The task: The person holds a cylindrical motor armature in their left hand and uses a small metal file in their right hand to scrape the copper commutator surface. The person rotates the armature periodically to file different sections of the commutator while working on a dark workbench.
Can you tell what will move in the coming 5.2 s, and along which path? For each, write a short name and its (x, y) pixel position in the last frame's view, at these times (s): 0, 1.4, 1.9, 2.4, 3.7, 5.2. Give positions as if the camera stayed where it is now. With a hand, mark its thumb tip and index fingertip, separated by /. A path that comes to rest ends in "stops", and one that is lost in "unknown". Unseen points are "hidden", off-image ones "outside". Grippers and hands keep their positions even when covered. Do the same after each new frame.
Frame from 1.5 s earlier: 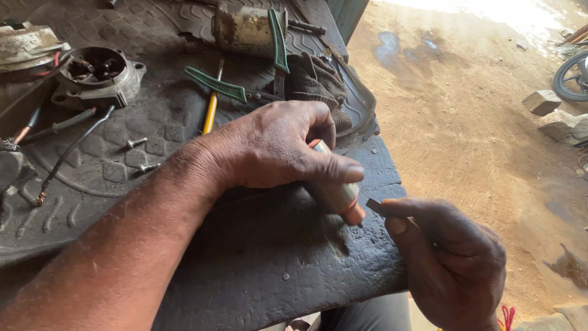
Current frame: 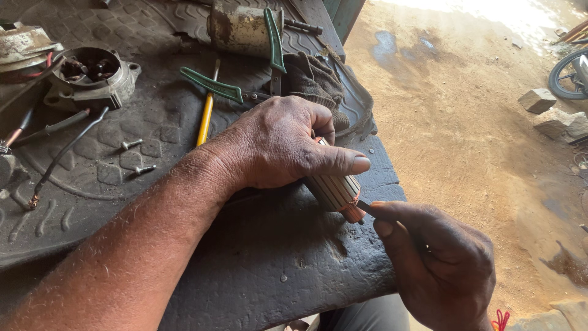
small flat metal file: (372, 211) (364, 208) (401, 229) (371, 211) (379, 237) (369, 210)
left hand: (364, 172)/(320, 160) (363, 170)/(317, 160) (363, 165)/(321, 157) (358, 170)/(318, 159) (363, 160)/(319, 156) (357, 163)/(319, 156)
right hand: (382, 223)/(379, 208) (377, 223)/(377, 208) (412, 241)/(414, 226) (385, 222)/(383, 208) (395, 248)/(389, 234) (382, 223)/(378, 209)

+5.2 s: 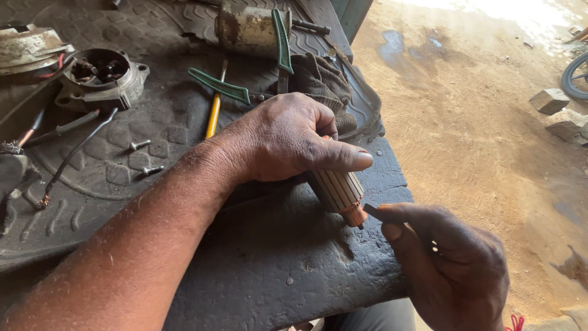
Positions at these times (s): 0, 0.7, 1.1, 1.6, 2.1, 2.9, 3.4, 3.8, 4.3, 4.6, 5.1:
small flat metal file: (377, 213) (371, 213) (370, 212) (402, 236) (373, 212) (366, 210) (393, 223) (384, 218) (384, 207) (382, 209) (378, 205)
right hand: (390, 228)/(386, 213) (384, 228)/(380, 212) (381, 227)/(379, 211) (416, 249)/(410, 233) (386, 225)/(384, 210) (382, 228)/(377, 211) (406, 238)/(402, 224) (400, 234)/(397, 220) (396, 221)/(392, 204) stops

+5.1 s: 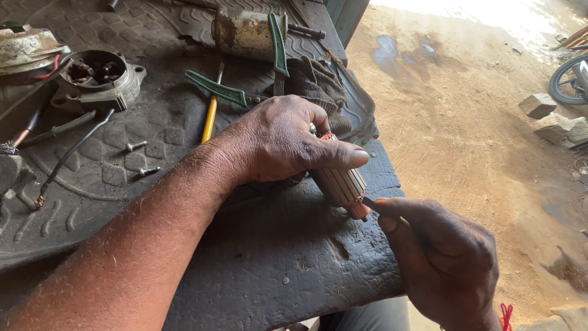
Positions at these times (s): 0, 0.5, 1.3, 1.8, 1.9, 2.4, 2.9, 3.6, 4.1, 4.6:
small flat metal file: (374, 205) (374, 205) (374, 204) (374, 203) (373, 202) (377, 225) (382, 203) (378, 201) (375, 199) (387, 227)
left hand: (361, 165)/(323, 152) (361, 158)/(324, 154) (362, 156)/(318, 157) (362, 157)/(317, 156) (365, 156)/(317, 157) (369, 154)/(318, 158) (370, 142)/(325, 149) (371, 145)/(320, 151) (370, 146)/(320, 151) (371, 141)/(318, 150)
right hand: (388, 220)/(385, 205) (392, 233)/(388, 220) (389, 217)/(385, 203) (388, 217)/(383, 203) (387, 217)/(382, 202) (398, 241)/(393, 226) (394, 219)/(391, 203) (390, 217)/(388, 201) (388, 216)/(385, 200) (404, 244)/(398, 230)

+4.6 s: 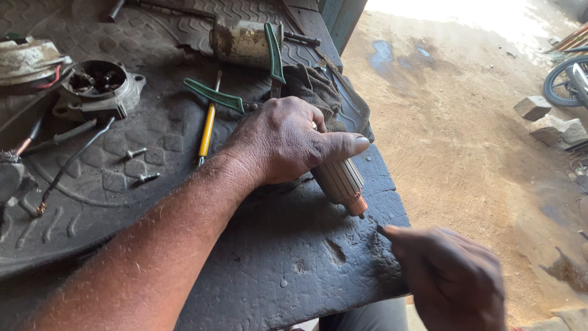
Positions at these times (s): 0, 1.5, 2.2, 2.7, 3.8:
small flat metal file: (383, 231) (371, 210) (374, 204) (372, 204) (369, 210)
right hand: (400, 248)/(393, 234) (386, 234)/(381, 218) (384, 218)/(382, 202) (383, 220)/(380, 204) (384, 232)/(379, 214)

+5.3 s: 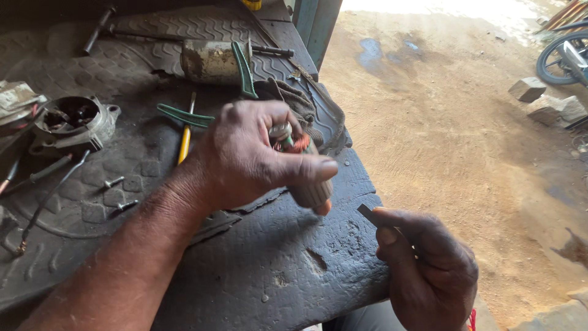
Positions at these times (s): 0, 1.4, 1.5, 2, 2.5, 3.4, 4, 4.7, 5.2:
cylindrical motor armature with copper commutator: (306, 173) (299, 168) (297, 172) (287, 176) (289, 180) (286, 185) (287, 186) stops
small flat metal file: (371, 216) (408, 224) (407, 209) (388, 200) (384, 206) (344, 215) (335, 212) (327, 215) (330, 222)
left hand: (332, 167)/(300, 150) (308, 172)/(300, 153) (304, 175)/(302, 153) (292, 181)/(292, 150) (303, 174)/(294, 159) (299, 185)/(289, 164) (295, 191)/(292, 162) (290, 200)/(297, 156) (292, 200)/(296, 154)
right hand: (385, 233)/(383, 217) (409, 247)/(405, 222) (388, 254)/(401, 219) (360, 232)/(379, 194) (387, 236)/(378, 217) (349, 223)/(351, 216) (340, 220)/(345, 217) (334, 225)/(339, 217) (336, 230)/(341, 229)

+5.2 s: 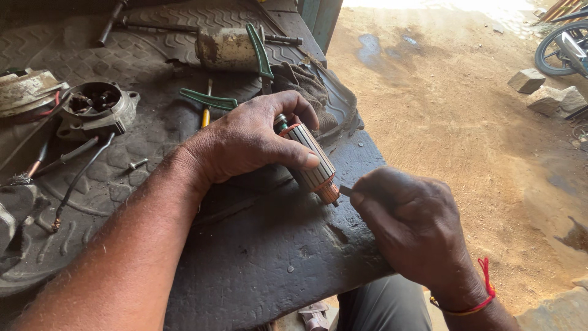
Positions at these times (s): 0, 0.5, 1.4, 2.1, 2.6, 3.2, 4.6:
small flat metal file: (347, 191) (345, 184) (343, 187) (339, 185) (337, 185) (350, 185) hidden
left hand: (312, 168)/(312, 128) (312, 168)/(310, 127) (311, 167)/(308, 128) (312, 165)/(309, 130) (313, 167)/(308, 130) (311, 165)/(310, 128) (317, 167)/(311, 103)
right hand: (354, 198)/(359, 197) (352, 192)/(354, 188) (349, 200)/(347, 187) (348, 192)/(349, 184) (346, 191)/(345, 182) (360, 193)/(357, 188) (355, 213)/(355, 209)

